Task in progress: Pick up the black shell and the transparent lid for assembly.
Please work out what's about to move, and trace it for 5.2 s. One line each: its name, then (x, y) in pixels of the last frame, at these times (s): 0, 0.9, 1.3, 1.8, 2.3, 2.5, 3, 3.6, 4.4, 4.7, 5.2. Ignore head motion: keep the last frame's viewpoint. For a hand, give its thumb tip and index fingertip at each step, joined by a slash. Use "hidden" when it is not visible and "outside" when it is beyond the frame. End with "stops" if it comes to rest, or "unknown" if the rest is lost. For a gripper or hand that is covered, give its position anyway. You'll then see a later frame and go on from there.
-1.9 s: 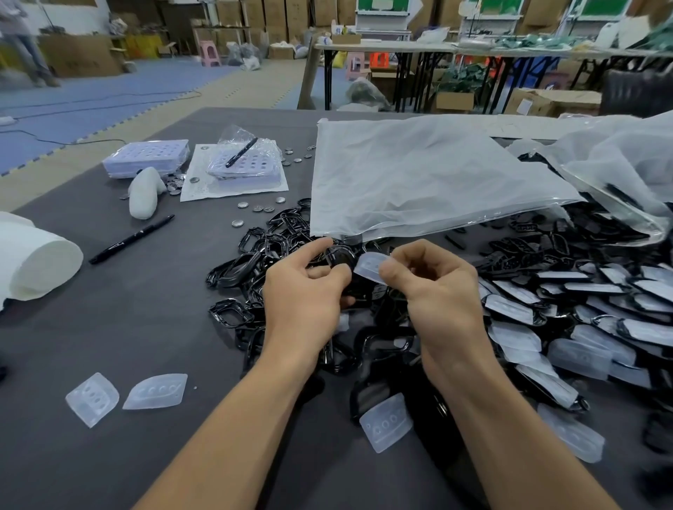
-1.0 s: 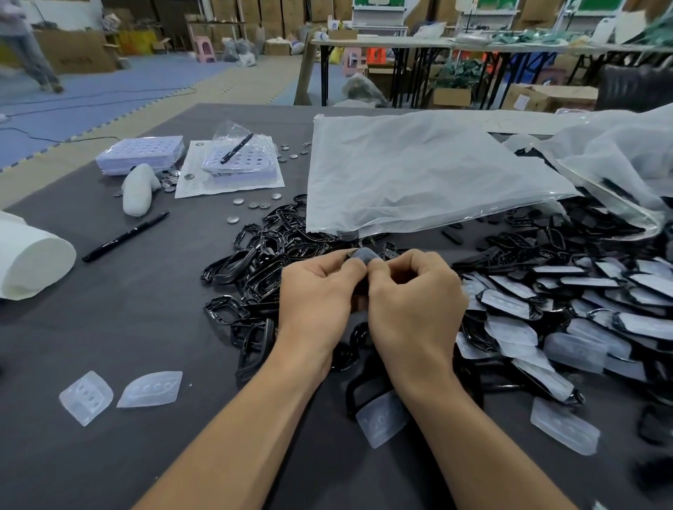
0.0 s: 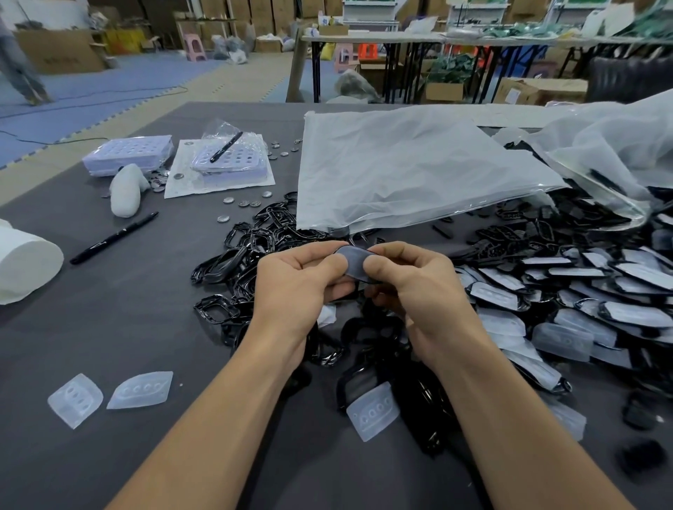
translucent plastic lid: (355, 263) (360, 271) (358, 277) (362, 271) (363, 270) (359, 273) (357, 277) (366, 280) hidden hidden hidden
black key fob shell: (356, 267) (361, 272) (359, 276) (365, 272) (368, 270) (366, 272) (359, 279) (371, 279) hidden hidden hidden
left hand: (344, 263)/(352, 250) (353, 262)/(355, 254) (352, 262)/(361, 256) (348, 276)/(366, 261) (352, 275)/(363, 261) (346, 278)/(356, 266) (349, 274)/(358, 268) (355, 273)/(366, 270) (348, 281)/(359, 256) (345, 297)/(352, 263) (331, 302)/(345, 251)
right hand: (360, 265)/(364, 258) (362, 266)/(358, 260) (361, 263)/(355, 259) (369, 245)/(363, 255) (375, 273)/(368, 258) (372, 275)/(364, 261) (366, 264)/(359, 268) (376, 293)/(361, 267) (569, 278)/(503, 241) (428, 294)/(407, 289) (383, 263)/(369, 261)

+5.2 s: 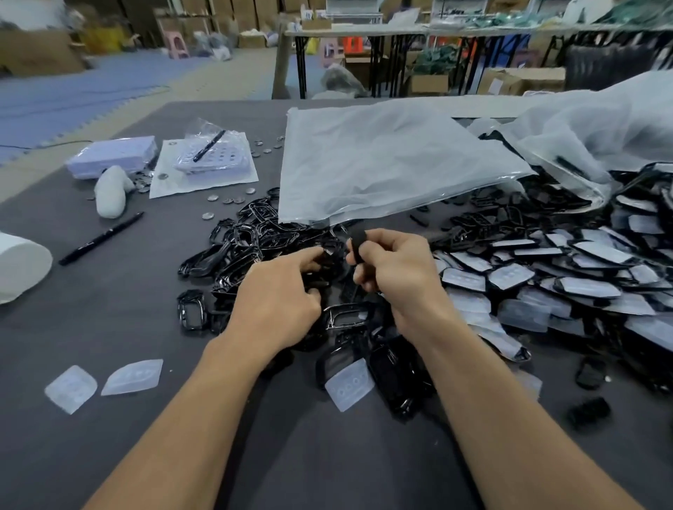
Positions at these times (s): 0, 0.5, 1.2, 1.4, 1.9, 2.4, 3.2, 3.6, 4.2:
black key fob shell: (322, 269) (312, 251) (319, 250) (330, 259) (334, 262) (338, 249) (343, 254) (338, 257) (335, 252)
small black button insert: (359, 244) (345, 243) (331, 247) (333, 256) (334, 261) (338, 247) (343, 253) (338, 255) (337, 251)
left hand: (313, 290)/(325, 241) (316, 253)/(268, 203) (336, 266)/(315, 228) (353, 275)/(342, 231) (354, 279)/(347, 228) (337, 268)/(335, 249) (343, 262)/(344, 259) (339, 263)/(342, 246) (329, 251)/(326, 230)
right hand: (360, 250)/(346, 249) (353, 257)/(347, 248) (353, 258)/(334, 246) (332, 255)/(333, 253) (339, 267)/(340, 244) (338, 251)/(339, 243) (341, 262)/(344, 252) (348, 244)/(350, 256) (350, 249)/(352, 254)

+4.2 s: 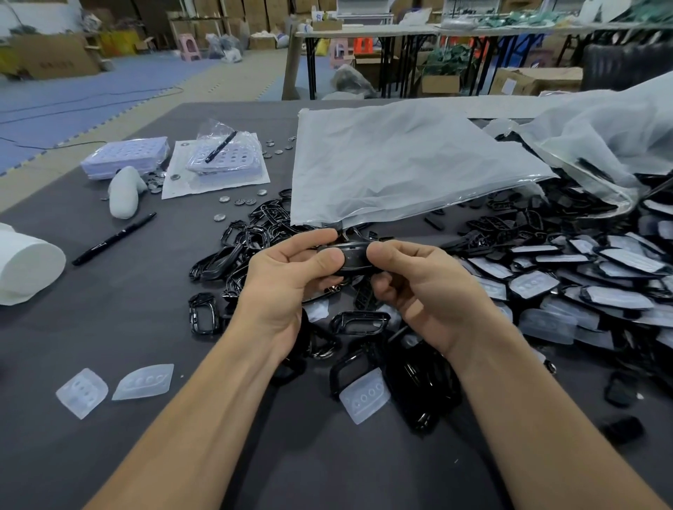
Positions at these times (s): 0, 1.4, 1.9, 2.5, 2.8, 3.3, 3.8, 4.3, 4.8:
black key fob shell: (351, 258) (282, 239) (288, 241) (289, 242) (291, 245) (316, 256) (326, 260) stops
translucent plastic lid: (317, 309) (302, 296) (313, 305) (316, 284) (325, 276) (349, 235) (350, 241) (354, 250) (355, 260)
left hand: (344, 257)/(342, 235) (284, 243)/(282, 222) (291, 245)/(290, 224) (291, 247)/(292, 227) (293, 247)/(295, 228) (312, 257)/(315, 238) (329, 262)/(332, 242) stops
right hand: (366, 255)/(368, 260) (309, 294)/(317, 294) (332, 292)/(331, 300) (334, 284)/(335, 285) (342, 278)/(340, 283) (364, 246)/(367, 252) (363, 245)/(366, 234) (364, 248)/(367, 244) (363, 258)/(364, 250)

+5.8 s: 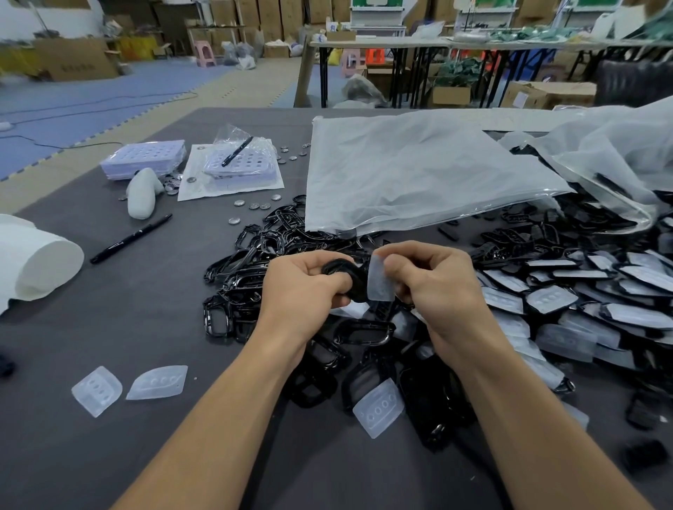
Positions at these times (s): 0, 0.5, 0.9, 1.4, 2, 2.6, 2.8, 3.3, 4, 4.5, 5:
black key fob shell: (349, 279) (343, 267) (357, 273) (363, 272) (362, 275) (365, 278) (366, 278) (367, 277) (362, 271) (371, 274) (362, 278)
translucent plastic lid: (381, 278) (417, 232) (361, 272) (369, 270) (359, 274) (365, 278) (365, 278) (366, 276) (361, 270) (371, 270) (361, 276)
left hand: (347, 285)/(359, 266) (338, 270)/(336, 255) (363, 269)/(363, 251) (360, 279)/(375, 258) (358, 274)/(363, 259) (361, 272)/(370, 262) (360, 272)/(368, 261) (364, 276)/(370, 261) (354, 270)/(357, 259) (364, 276)/(364, 271) (353, 266)/(350, 261)
right hand: (384, 261)/(373, 254) (417, 244)/(419, 245) (370, 268)/(373, 269) (377, 258)/(381, 267) (374, 270)/(378, 263) (375, 262)/(374, 258) (379, 261)/(376, 262) (378, 256)/(377, 257) (370, 263)/(368, 255) (369, 263)/(369, 256) (366, 283)/(355, 272)

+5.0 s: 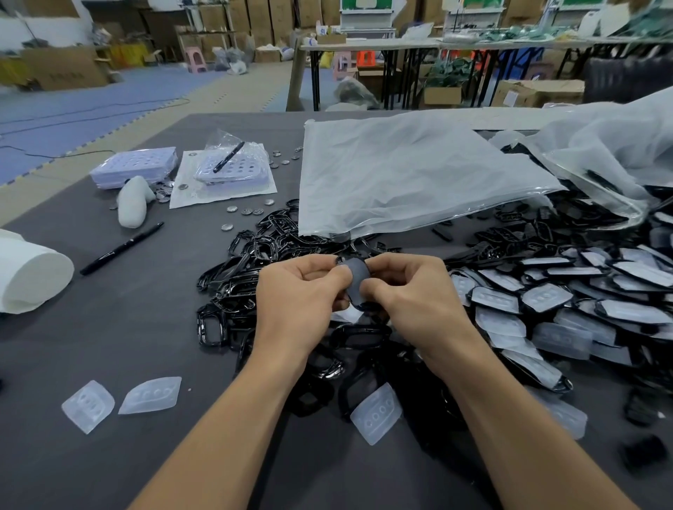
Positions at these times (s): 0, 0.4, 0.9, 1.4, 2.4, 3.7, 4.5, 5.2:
black key fob shell: (356, 282) (353, 280) (347, 280) (451, 269) (423, 306) hidden hidden hidden
translucent plastic lid: (355, 280) (352, 279) (345, 280) (444, 269) (417, 305) hidden hidden hidden
black key fob shell: hidden hidden hidden hidden hidden hidden (354, 280) (378, 259)
small black button insert: hidden hidden hidden hidden hidden (406, 243) (391, 264) (376, 257)
left hand: (348, 269)/(344, 265) (337, 269)/(346, 264) (330, 261)/(346, 256) (363, 262)/(376, 259) (396, 308)/(406, 300) (331, 261)/(341, 241) (350, 288)/(350, 253) (350, 260)/(353, 254)
right hand: (361, 286)/(349, 276) (363, 291)/(345, 278) (369, 278)/(352, 260) (453, 286)/(445, 258) (424, 326)/(418, 279) (407, 253)/(400, 253) (385, 268)/(383, 265) (376, 265)/(372, 262)

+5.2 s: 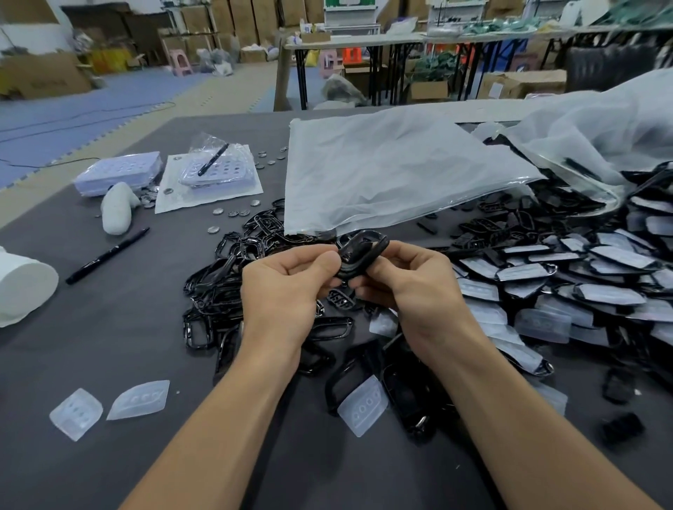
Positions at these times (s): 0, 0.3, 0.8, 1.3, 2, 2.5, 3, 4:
black key fob shell: (361, 254) (356, 249) (356, 251) (352, 265) (341, 263) (344, 269) (340, 273) (338, 273)
small black button insert: (359, 252) (354, 247) (353, 249) (350, 264) (339, 262) (341, 268) (338, 271) (334, 268)
left hand: (333, 257)/(336, 250) (337, 252)/(335, 244) (356, 263)/(354, 260) (346, 274)/(348, 256) (331, 260)/(330, 250) (338, 265)/(330, 248) (337, 269)/(327, 242) (328, 263)/(323, 241)
right hand: (360, 260)/(355, 257) (362, 272)/(351, 253) (362, 269)/(356, 249) (355, 283)/(354, 249) (353, 271)/(349, 258) (359, 270)/(343, 265) (359, 262)/(333, 275) (352, 284)/(329, 270)

